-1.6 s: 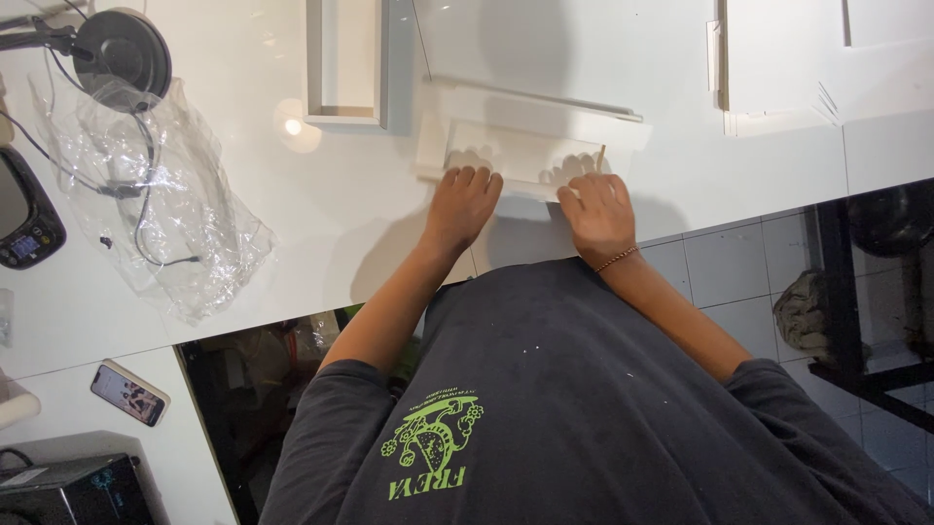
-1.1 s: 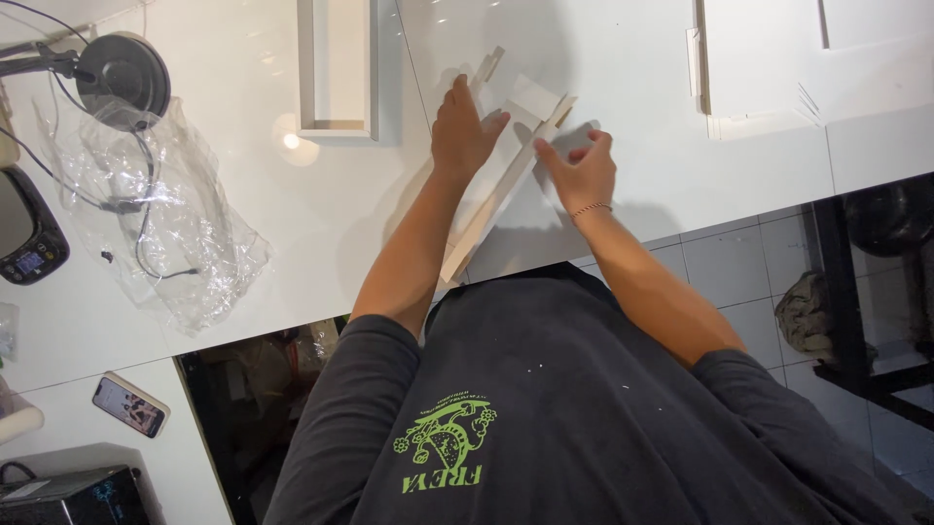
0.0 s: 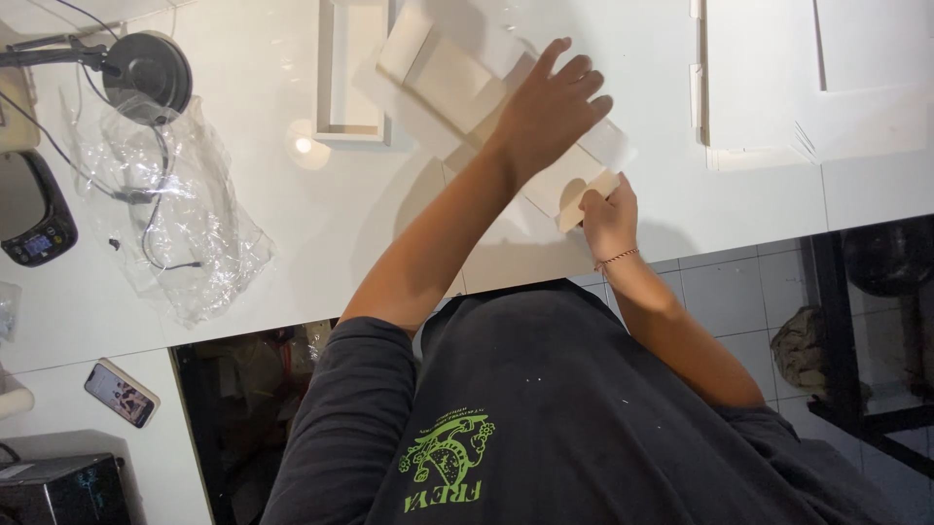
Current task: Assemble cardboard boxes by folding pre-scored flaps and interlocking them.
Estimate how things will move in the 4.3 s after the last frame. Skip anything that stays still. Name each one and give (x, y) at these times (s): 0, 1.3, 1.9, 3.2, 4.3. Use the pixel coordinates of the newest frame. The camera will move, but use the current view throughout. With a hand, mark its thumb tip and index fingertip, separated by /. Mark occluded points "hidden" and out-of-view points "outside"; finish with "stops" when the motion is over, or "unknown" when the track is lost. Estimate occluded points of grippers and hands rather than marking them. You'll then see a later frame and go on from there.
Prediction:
white cardboard box blank: (493, 120) (528, 130) (538, 134) (527, 83) (522, 88)
left hand: (568, 108)/(583, 112) (527, 227)/(523, 237) (530, 240)/(520, 229) (534, 186)/(539, 166) (519, 182)/(518, 176)
right hand: (593, 206)/(593, 195) (547, 225)/(557, 229) (560, 228)/(589, 222) (555, 175)/(554, 172) (541, 186)/(532, 185)

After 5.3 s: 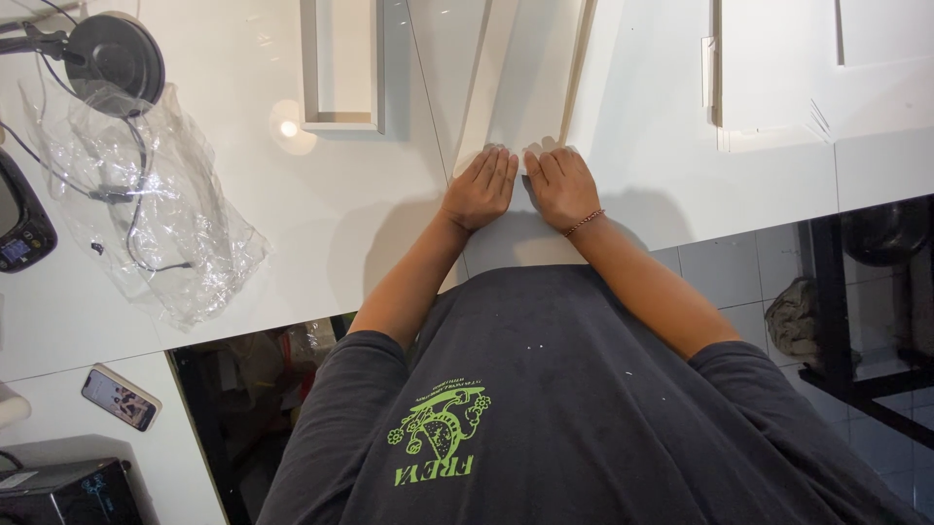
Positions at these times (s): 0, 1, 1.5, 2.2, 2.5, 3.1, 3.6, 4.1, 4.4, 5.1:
white cardboard box blank: (534, 70) (532, 66) (542, 73) (559, 110) (556, 117) (555, 121) (560, 120) (572, 119) stops
left hand: (510, 176)/(519, 157) (504, 161)/(510, 151) (499, 184)/(516, 160) (483, 211)/(472, 190) (477, 216)/(481, 201) (509, 239)/(488, 201) (511, 216)/(498, 193) (509, 192)/(491, 194) (500, 206)/(490, 200) (488, 160)/(475, 154)
right hand: (525, 164)/(527, 155) (531, 160)/(540, 161) (531, 188)/(527, 164) (537, 222)/(527, 190) (526, 239)/(542, 211) (535, 220)/(529, 188) (529, 197)/(543, 181) (515, 197)/(543, 191) (532, 189)/(540, 181) (533, 193)/(549, 195)

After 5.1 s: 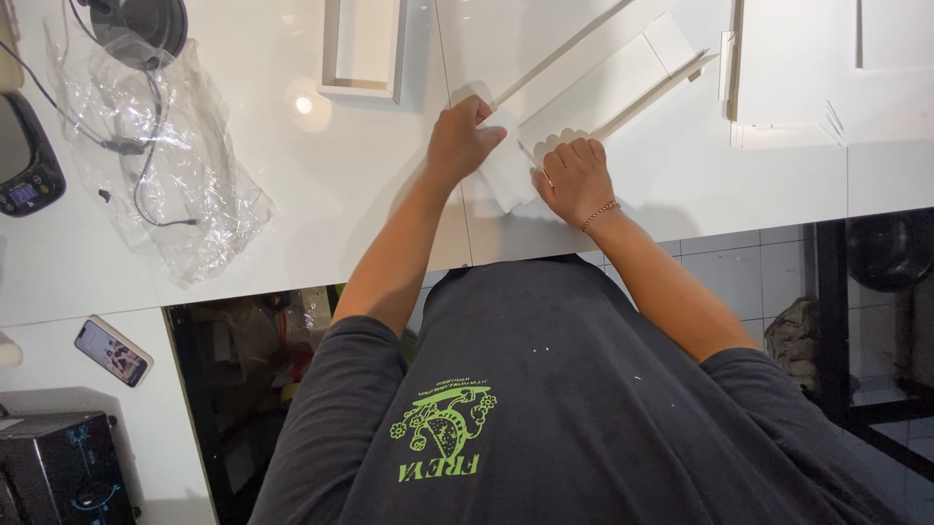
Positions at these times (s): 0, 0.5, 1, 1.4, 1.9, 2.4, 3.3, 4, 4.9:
white cardboard box blank: (584, 96) (594, 95) (594, 92) (596, 95) (596, 99) (568, 78) (546, 87) (534, 93) (546, 82)
left hand: (496, 133)/(484, 126) (501, 138)/(498, 134) (508, 130)/(508, 109) (513, 142)/(513, 119) (506, 139)/(509, 133) (493, 157)/(513, 148) (524, 172)/(527, 173) (513, 181)/(522, 176) (512, 172)/(518, 155)
right hand: (539, 170)/(555, 174) (536, 172)/(552, 172) (534, 172)/(549, 170) (535, 169)/(547, 172) (527, 172)/(536, 165) (547, 171)/(551, 168) (563, 171)/(555, 159) (568, 186)/(573, 187) (563, 177)/(570, 154)

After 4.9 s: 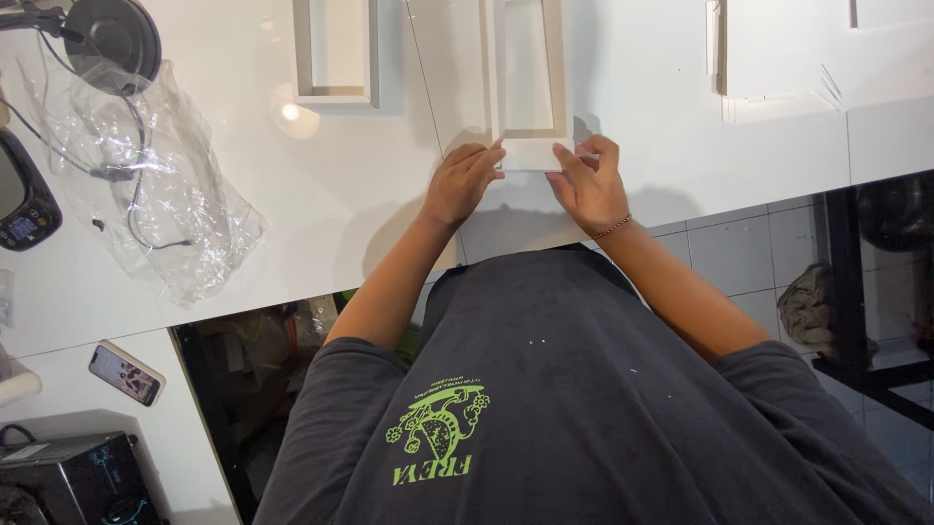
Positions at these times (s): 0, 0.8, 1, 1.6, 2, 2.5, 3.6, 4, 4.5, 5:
white cardboard box blank: (527, 76) (517, 71) (515, 69) (511, 66) (506, 59) (501, 55) (494, 68) (495, 66) (478, 80) (482, 79)
left hand: (500, 170)/(505, 152) (521, 169)/(506, 131) (524, 170)/(527, 126) (525, 166)/(511, 137) (516, 144)/(515, 128) (515, 136)/(505, 141) (473, 159)/(475, 142) (475, 147)/(474, 142) (464, 130)/(445, 112) (470, 136)/(457, 131)
right hand: (552, 172)/(556, 148) (522, 182)/(528, 134) (530, 182)/(530, 139) (534, 173)/(532, 135) (539, 155)/(538, 137) (536, 144)/(537, 128) (521, 152)/(519, 148) (519, 145)/(521, 150) (496, 153)/(515, 148) (500, 146)/(517, 157)

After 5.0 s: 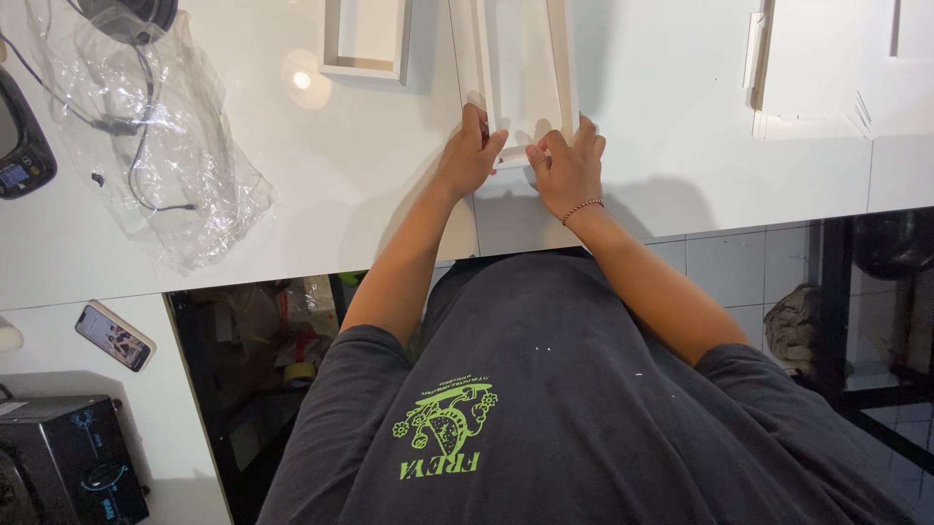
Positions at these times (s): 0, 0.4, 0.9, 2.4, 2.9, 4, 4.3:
white cardboard box blank: (522, 73) (512, 94) (504, 118) (531, 96) (534, 92) (543, 120) (547, 137)
left hand: (503, 130)/(489, 123) (492, 119)/(467, 91) (511, 201)/(513, 164) (503, 174)/(490, 151) (518, 180)/(509, 160) (481, 183)/(484, 177) (471, 194)/(464, 153)
right hand: (533, 144)/(547, 156) (522, 182)/(537, 172) (524, 226)/(535, 194) (537, 172)/(551, 178) (532, 172)/(556, 175) (547, 195)/(547, 161) (550, 176)/(572, 155)

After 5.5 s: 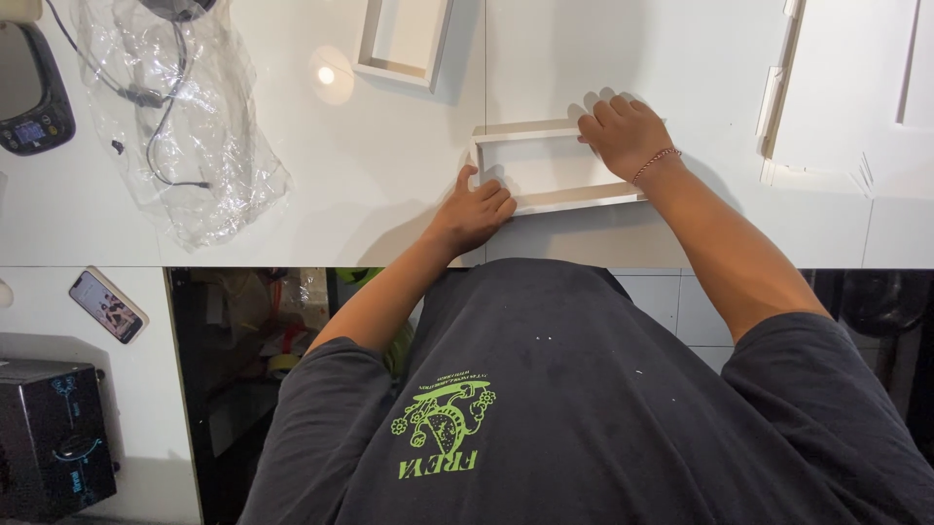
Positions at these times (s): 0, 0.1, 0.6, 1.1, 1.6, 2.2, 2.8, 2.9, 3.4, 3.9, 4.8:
white cardboard box blank: (558, 168) (559, 168) (557, 169) (557, 168) (557, 173) (556, 179) stops
left hand: (493, 198)/(498, 210) (513, 217)/(504, 208) (471, 154)/(469, 128) (475, 155)/(468, 126) (472, 161)/(467, 154) (479, 173)/(462, 143) (472, 168)/(468, 158) (472, 168)/(469, 160) (468, 173)/(462, 158) (474, 174)/(466, 162) (499, 232)/(468, 174)
right hand: (585, 125)/(599, 132) (585, 129)/(599, 133) (588, 129)/(593, 130) (584, 133)/(594, 133) (581, 150)/(592, 144) (575, 151)/(586, 140) (578, 152)/(590, 142) (577, 152)/(590, 143) (570, 155)/(590, 152) (508, 162)/(501, 143) (495, 154)/(481, 142)

